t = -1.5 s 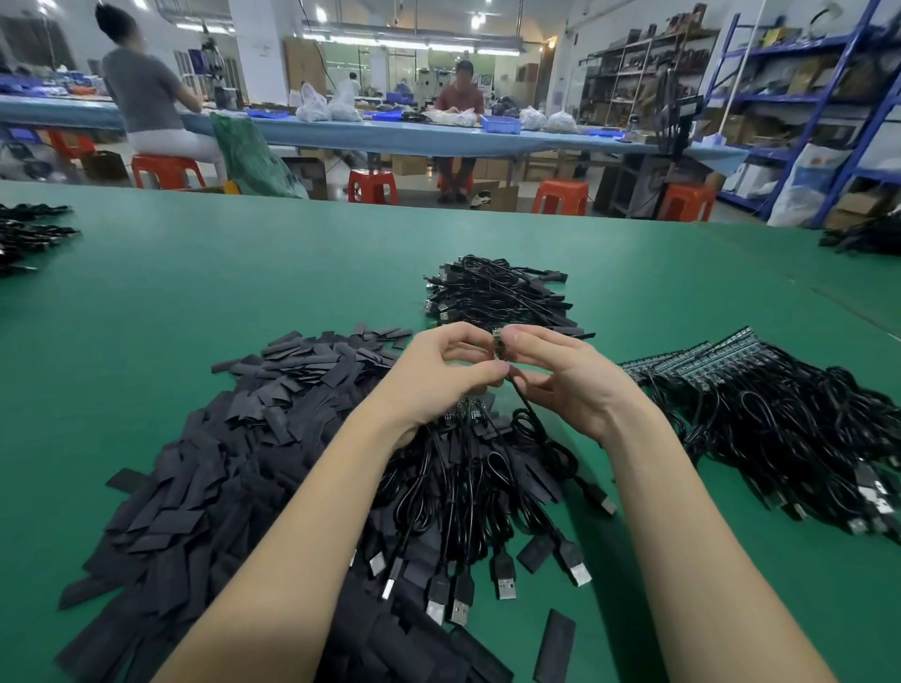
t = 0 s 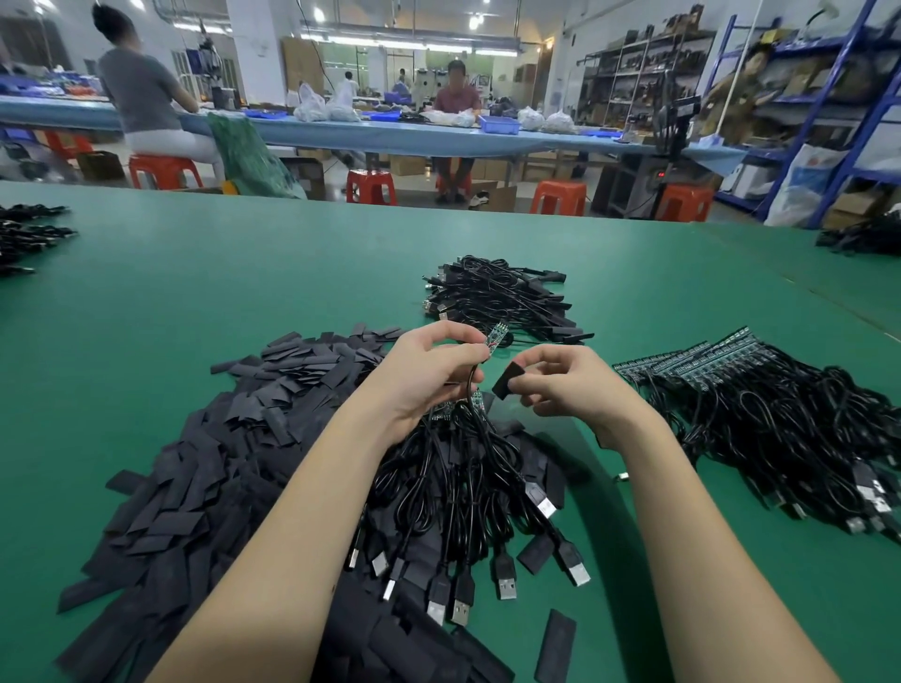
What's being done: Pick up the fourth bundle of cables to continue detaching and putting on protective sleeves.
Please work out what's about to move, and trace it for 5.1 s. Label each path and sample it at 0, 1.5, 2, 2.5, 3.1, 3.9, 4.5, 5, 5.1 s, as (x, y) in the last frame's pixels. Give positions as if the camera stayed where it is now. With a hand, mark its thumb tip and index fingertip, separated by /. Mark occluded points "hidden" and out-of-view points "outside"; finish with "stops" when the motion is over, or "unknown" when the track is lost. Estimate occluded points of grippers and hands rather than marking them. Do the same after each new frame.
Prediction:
black USB cable with small circuit board: (489, 430) (486, 429) (484, 430) (483, 438) (477, 446) (479, 425) stops
flat black protective sleeve: (508, 379) (529, 315) (537, 310) (535, 331) (527, 337) (526, 330) (521, 329) (513, 331) (513, 331)
left hand: (489, 353)/(486, 344) (493, 350)/(495, 342) (492, 354)/(493, 345) (490, 370)/(498, 361) (495, 368)/(501, 360) (502, 352)/(492, 347) (502, 356)/(502, 348) (499, 358)/(483, 347) (498, 360)/(483, 349)
right hand: (513, 389)/(511, 377) (520, 329)/(516, 307) (527, 322)/(527, 306) (532, 346)/(527, 328) (520, 351)/(518, 334) (520, 333)/(516, 329) (513, 332)/(505, 330) (503, 340)/(493, 337) (503, 341)/(494, 339)

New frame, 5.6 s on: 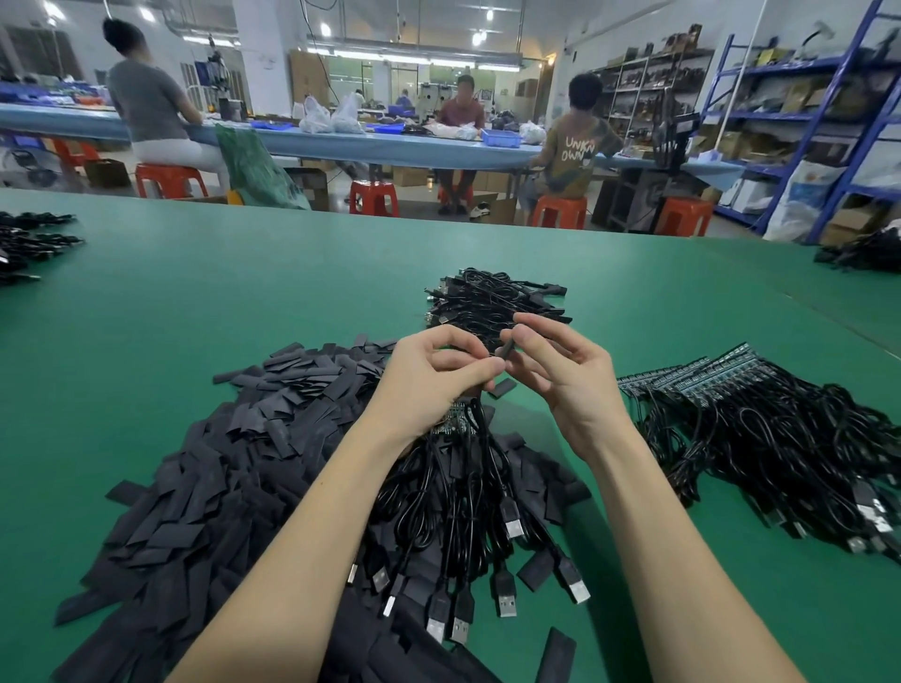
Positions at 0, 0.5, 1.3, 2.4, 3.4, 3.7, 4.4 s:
black USB cable with small circuit board: (481, 437) (481, 437) (480, 438) (510, 408) (499, 311) (506, 322) hidden
flat black protective sleeve: (508, 346) (500, 351) (500, 350) (547, 326) hidden hidden hidden
left hand: (499, 366)/(485, 360) (497, 372)/(481, 364) (497, 370)/(481, 363) (532, 423)/(504, 403) (508, 312)/(510, 310) (498, 329)/(505, 328) (484, 374)/(484, 378)
right hand: (517, 333)/(511, 320) (510, 337)/(505, 321) (505, 333)/(506, 323) (552, 316)/(552, 309) (538, 365)/(521, 386) (535, 370)/(519, 374) (481, 397)/(481, 413)

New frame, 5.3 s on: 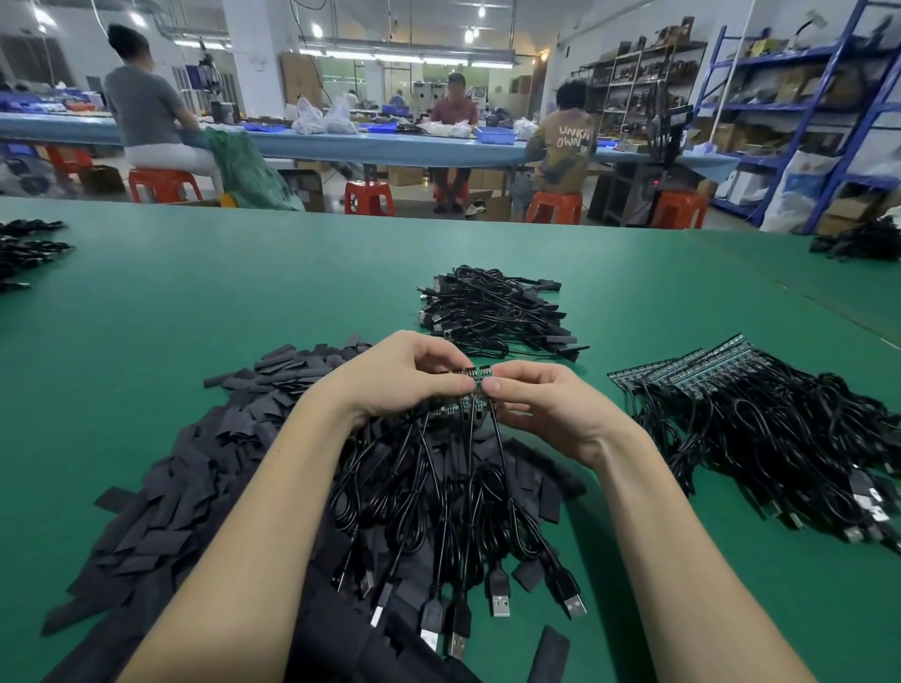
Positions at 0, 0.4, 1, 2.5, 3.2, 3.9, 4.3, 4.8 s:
black USB cable with small circuit board: (507, 493) (516, 500) (521, 487) (470, 439) stops
flat black protective sleeve: (494, 385) (494, 385) (494, 385) (520, 360) (536, 324) (531, 342) (527, 350) (520, 361)
bundle of USB cables joined by a circuit board strip: (441, 493) (440, 500) (425, 509) stops
left hand: (476, 384)/(475, 380) (476, 388)/(479, 381) (468, 399)/(468, 382) (477, 368)/(477, 357) (486, 380)/(471, 360) (482, 382)/(467, 358) (484, 383)/(463, 358) (487, 388)/(475, 369)
right hand: (484, 391)/(484, 380) (489, 394)/(483, 380) (496, 373)/(493, 359) (508, 342)/(521, 348) (533, 327)/(535, 309) (529, 346)/(525, 328) (524, 355)/(528, 339) (514, 358)/(514, 343)

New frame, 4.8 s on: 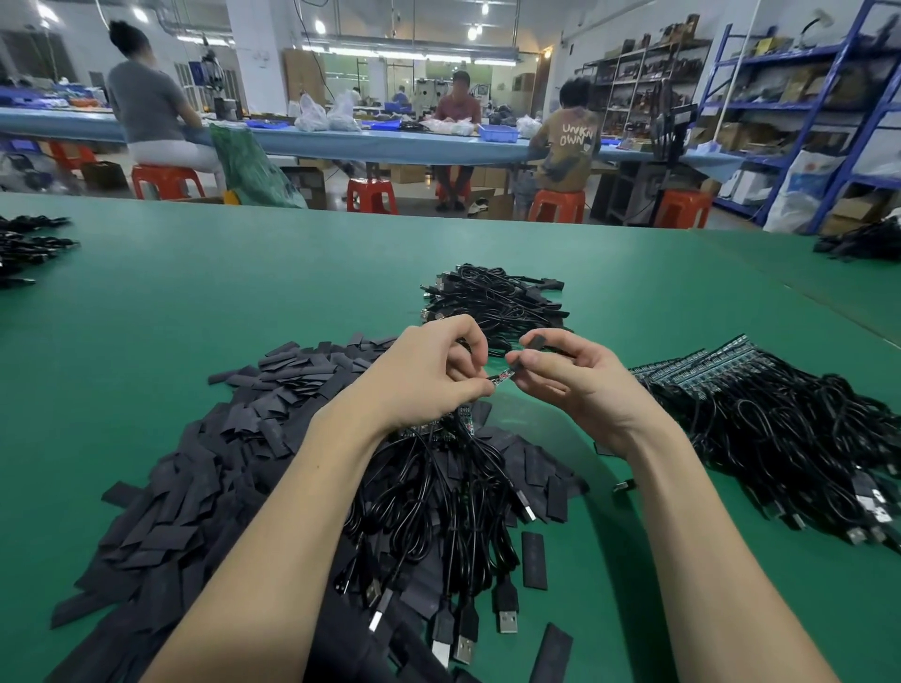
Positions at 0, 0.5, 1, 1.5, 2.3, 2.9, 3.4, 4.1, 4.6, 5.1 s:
black USB cable with small circuit board: (474, 444) (476, 444) (477, 446) (477, 445) (476, 442) (474, 438) (483, 390) (495, 326) (494, 331) hidden
flat black protective sleeve: (525, 359) (527, 347) (522, 349) (516, 351) (505, 339) (488, 335) (523, 308) hidden hidden hidden
left hand: (492, 386)/(480, 367) (499, 371)/(497, 355) (497, 371)/(505, 360) (498, 374)/(492, 361) (493, 365)/(481, 355) (484, 364)/(473, 355) (492, 337)/(501, 326) (494, 349)/(504, 319) (496, 349)/(507, 334) (457, 369)/(457, 380)
right hand: (520, 356)/(519, 341) (521, 348)/(519, 341) (517, 351)/(509, 351) (508, 351)/(504, 349) (502, 338)/(510, 316) (526, 342)/(530, 348) (516, 355)/(517, 372) (527, 353)/(520, 384) (509, 348)/(521, 375) (469, 402)/(465, 408)

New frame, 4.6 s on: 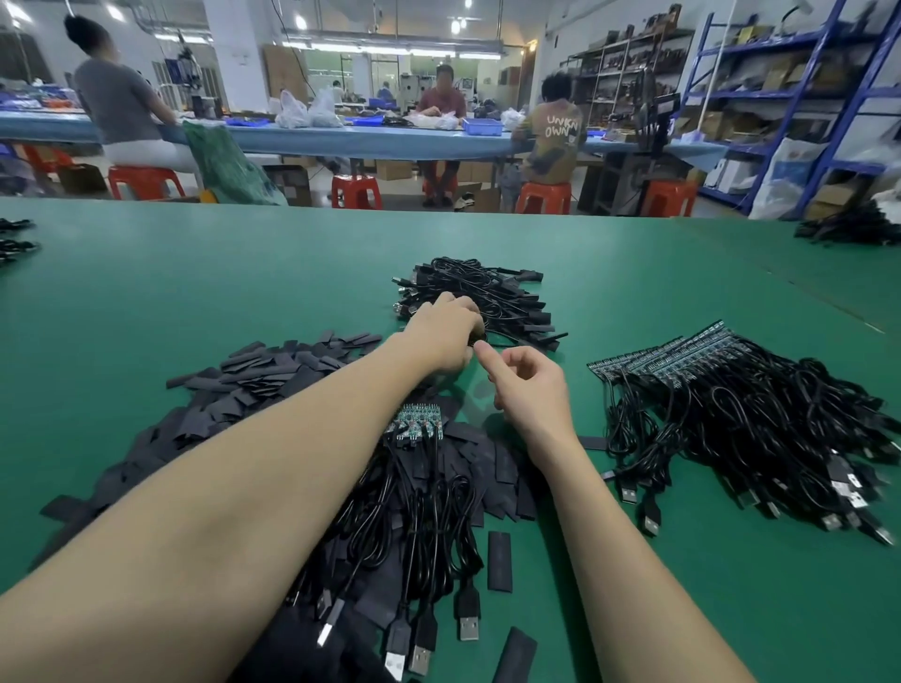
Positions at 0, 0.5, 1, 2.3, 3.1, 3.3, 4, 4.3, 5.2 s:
black USB cable with small circuit board: hidden (450, 506) (454, 502) (453, 475) (439, 464) (436, 462) (433, 462) (429, 463) (410, 470)
flat black protective sleeve: hidden hidden hidden hidden (463, 433) (465, 429) (479, 327) (486, 315) (474, 344)
bundle of USB cables joined by a circuit board strip: (397, 510) (397, 510) (390, 496) (365, 507) stops
left hand: (469, 342)/(481, 327) (423, 363)/(423, 375) (437, 393)/(426, 376) (432, 376)/(412, 349) (441, 354)/(431, 348) (436, 353)/(428, 347) (437, 358)/(440, 352) (443, 364)/(447, 355) (437, 381)/(444, 373)
right hand: (478, 340)/(491, 368) (436, 398)/(433, 403) (440, 379)/(437, 379) (450, 353)/(450, 352) (454, 434)/(466, 426) (459, 433)/(470, 430) (481, 319)/(471, 306) (479, 321)/(476, 306) (465, 355)/(463, 331)

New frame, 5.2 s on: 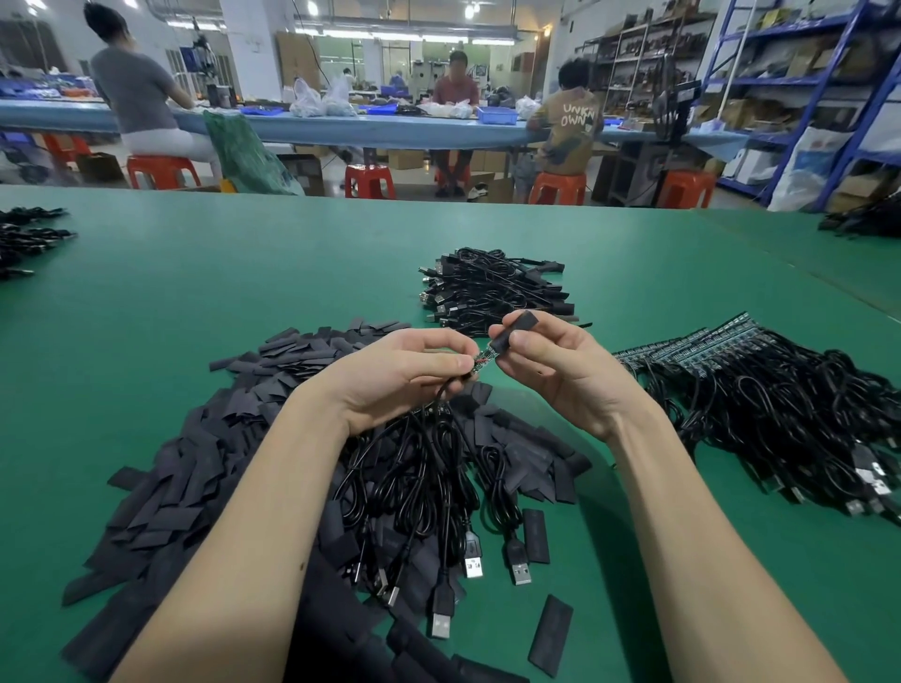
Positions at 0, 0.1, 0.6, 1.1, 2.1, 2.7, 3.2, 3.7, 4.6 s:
black USB cable with small circuit board: (450, 451) (450, 450) (455, 439) (462, 419) (460, 403) (458, 403) (492, 386) (503, 283) hidden
flat black protective sleeve: (512, 332) (510, 330) (502, 331) (506, 330) (488, 311) (489, 314) (533, 317) hidden hidden
left hand: (476, 367)/(482, 359) (473, 366)/(479, 358) (480, 348)/(467, 338) (488, 354)/(485, 350) (475, 334)/(469, 329) (477, 334)/(468, 330) (511, 387)/(498, 366) (504, 269)/(511, 268) (443, 324)/(448, 327)
right hand: (504, 342)/(501, 319) (505, 336)/(500, 317) (498, 336)/(496, 323) (504, 331)/(496, 329) (485, 308)/(493, 287) (484, 313)/(492, 295) (544, 303)/(552, 293) (533, 342)/(529, 343) (434, 382)/(440, 378)

